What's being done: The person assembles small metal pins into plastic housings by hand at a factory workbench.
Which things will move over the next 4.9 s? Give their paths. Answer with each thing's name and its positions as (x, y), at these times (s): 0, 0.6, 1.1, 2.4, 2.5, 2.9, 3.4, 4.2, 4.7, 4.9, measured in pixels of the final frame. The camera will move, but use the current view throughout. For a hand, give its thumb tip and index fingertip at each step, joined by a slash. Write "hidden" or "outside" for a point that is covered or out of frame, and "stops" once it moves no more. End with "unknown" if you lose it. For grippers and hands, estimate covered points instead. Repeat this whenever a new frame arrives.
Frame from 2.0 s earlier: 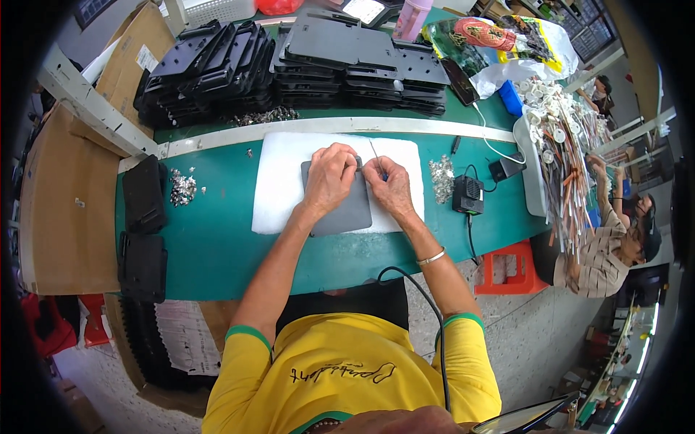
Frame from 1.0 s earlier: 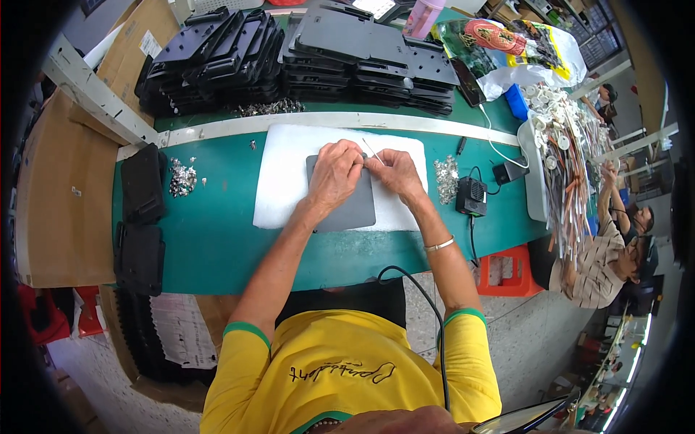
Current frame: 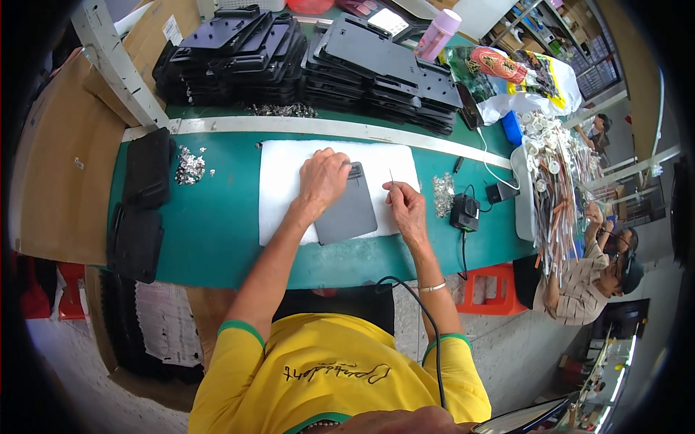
dark grey plastic housing: (343, 203) (367, 198) stops
thin metal rod tool: (392, 180) (370, 185) (364, 179) hidden hidden hidden (357, 173) stops
left hand: (345, 169)/(343, 157) (345, 172)/(341, 163) (345, 172)/(345, 166) (352, 176)/(345, 174) (352, 176)/(345, 175) (350, 177)/(350, 166) (346, 174)/(347, 164) (351, 181)/(347, 165) (354, 180)/(349, 170) (348, 177)/(346, 167)
right hand: (392, 186)/(383, 186) (378, 196)/(374, 181) (372, 195)/(369, 179) (370, 193)/(372, 191) (367, 186)/(370, 185) (371, 186)/(372, 183) (369, 188)/(369, 183) (362, 190)/(364, 187) (367, 185)/(369, 183) (371, 187)/(372, 183)

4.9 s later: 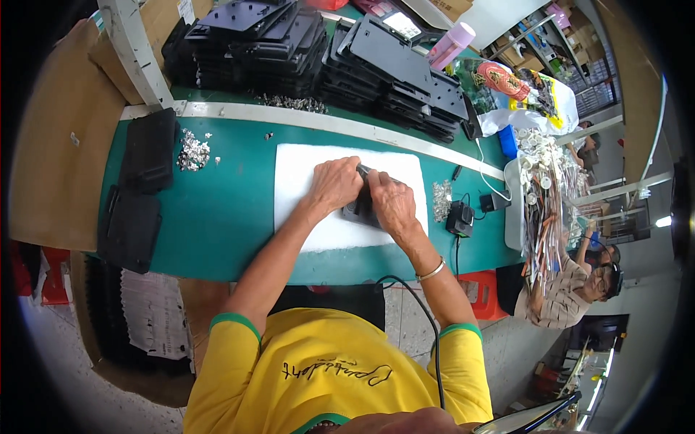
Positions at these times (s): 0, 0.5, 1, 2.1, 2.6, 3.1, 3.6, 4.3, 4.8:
thin metal rod tool: (365, 171) (367, 171) (364, 170) hidden hidden (366, 171) hidden hidden (376, 180)
right hand: (376, 186)/(378, 182) (376, 188)/(377, 183) (374, 187)/(375, 181) (371, 184)/(373, 183) (384, 184)/(383, 182) (377, 191)/(378, 184) (370, 189)/(373, 187) (369, 183)/(371, 186) (389, 198)/(387, 191)

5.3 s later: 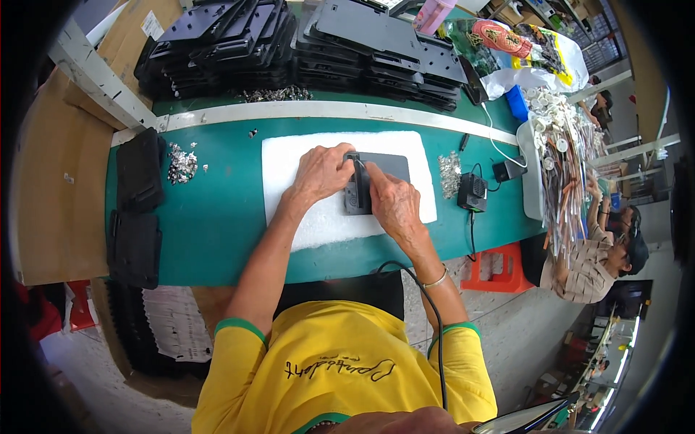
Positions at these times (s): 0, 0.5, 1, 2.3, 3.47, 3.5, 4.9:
dark grey plastic housing: (375, 183) (377, 185) (378, 184) (381, 190) (363, 196) (363, 195) (381, 175)
thin metal rod tool: (363, 165) (355, 164) (353, 161) (428, 154) (334, 152) (320, 149) (224, 152)
left hand: (346, 162)/(347, 153) (343, 164)/(349, 153) (342, 162)/(349, 152) (355, 166)/(363, 153) (359, 159)/(361, 149) (360, 162)/(364, 152) (365, 155)/(367, 145)
right hand: (376, 183)/(370, 166) (369, 182)/(368, 177) (364, 179)/(366, 181) (419, 166)/(429, 151) (355, 166)/(345, 158) (338, 160)/(328, 153) (241, 156)/(232, 152)

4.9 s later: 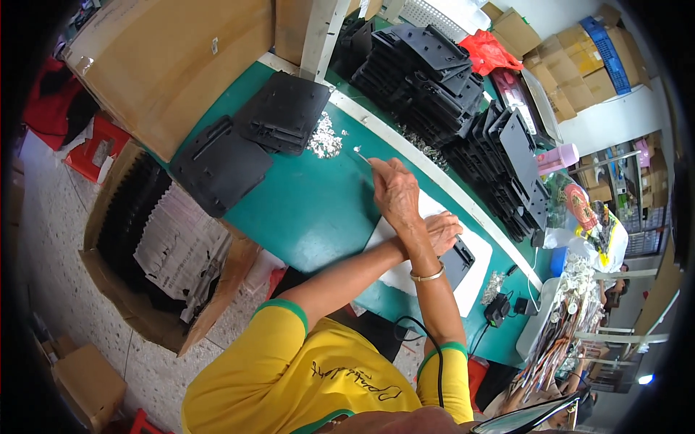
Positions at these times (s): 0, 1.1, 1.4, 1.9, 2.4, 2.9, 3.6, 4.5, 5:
dark grey plastic housing: (453, 260) (446, 271) (446, 271) (446, 271) (446, 271) (436, 264) (440, 271) stops
thin metal rod tool: (365, 159) (467, 249) (468, 243) (467, 241) (483, 231) (457, 241) (455, 235) stops
small metal pin: hidden (466, 239) (463, 239) (461, 243) (468, 227) (443, 225) hidden hidden hidden
left hand: (451, 239)/(457, 232) (461, 239)/(467, 237) (460, 245)/(465, 238) (458, 248)/(467, 236) (462, 228)/(478, 210) (442, 227)/(442, 222) (444, 232)/(445, 236) stops
right hand: (377, 174)/(371, 165) (467, 265)/(469, 256) (466, 255)/(465, 250) (462, 251)/(466, 248) (473, 237)/(467, 237) (452, 242)/(449, 243) (453, 244)/(452, 246) stops

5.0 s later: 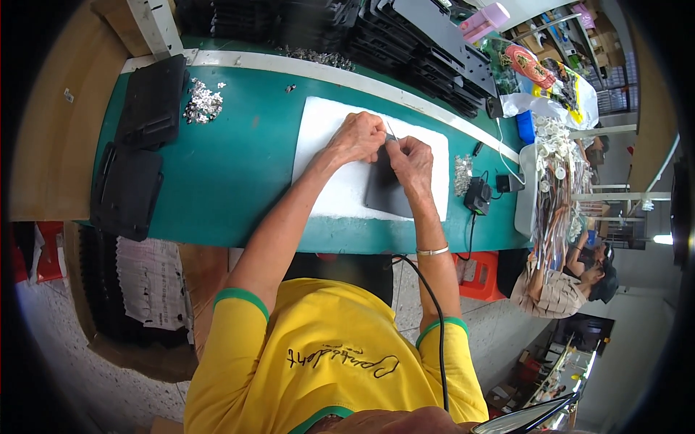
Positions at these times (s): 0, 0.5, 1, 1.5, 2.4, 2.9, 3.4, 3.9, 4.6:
dark grey plastic housing: (392, 179) (391, 180) (392, 180) (389, 179) (378, 172) (380, 173) (389, 170) (385, 169) (383, 172)
thin metal rod tool: (392, 132) (394, 134) (395, 136) (390, 140) hidden hidden (438, 192) (404, 165) (388, 146)
left hand: (378, 134)/(382, 139) (378, 135)/(381, 140) (379, 134)/(381, 141) (374, 135)/(377, 140) (366, 137)/(366, 131) (366, 138)/(368, 132) (378, 131)/(379, 125) (368, 131)/(370, 126) (370, 137)/(367, 129)
right hand: (391, 143)/(393, 153) (389, 145)/(392, 155) (386, 145)/(390, 155) (386, 151)/(389, 154) (400, 168)/(405, 165) (403, 167)/(405, 166) (436, 179)/(431, 170) (408, 178)/(407, 172) (399, 159)/(401, 159)

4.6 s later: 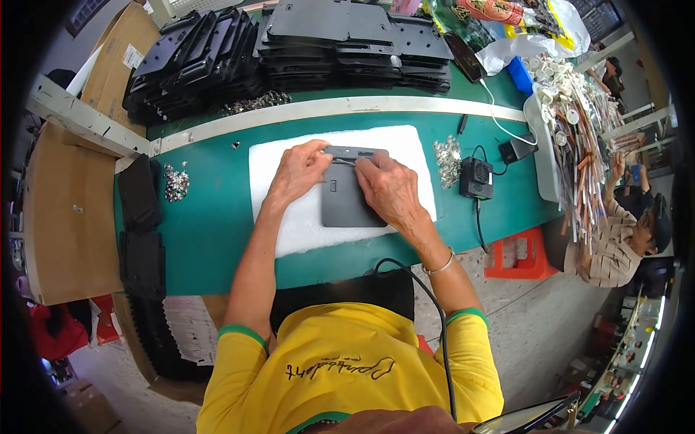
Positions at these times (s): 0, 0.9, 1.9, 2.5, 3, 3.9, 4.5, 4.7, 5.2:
dark grey plastic housing: (354, 188) (352, 190) (354, 190) (356, 188) (356, 186) (356, 179) (356, 161) (368, 165) (366, 177)
thin metal rod tool: (346, 162) (341, 162) hidden hidden (410, 166) (385, 175) (372, 191) (369, 205) (360, 219)
left hand: (328, 158)/(328, 149) (326, 159)/(327, 153) (331, 155)/(328, 154) (332, 149)/(332, 150) (330, 155)/(331, 149) (325, 136)/(335, 131) (320, 132)/(338, 130) (324, 140)/(341, 129) (336, 155)/(351, 140)
right hand: (363, 170)/(365, 170) (358, 168)/(365, 173) (352, 171)/(358, 172) (382, 166)/(384, 166) (411, 179)/(409, 175) (379, 191)/(381, 177) (388, 194)/(380, 178) (386, 198)/(371, 182) (378, 214)/(369, 193)

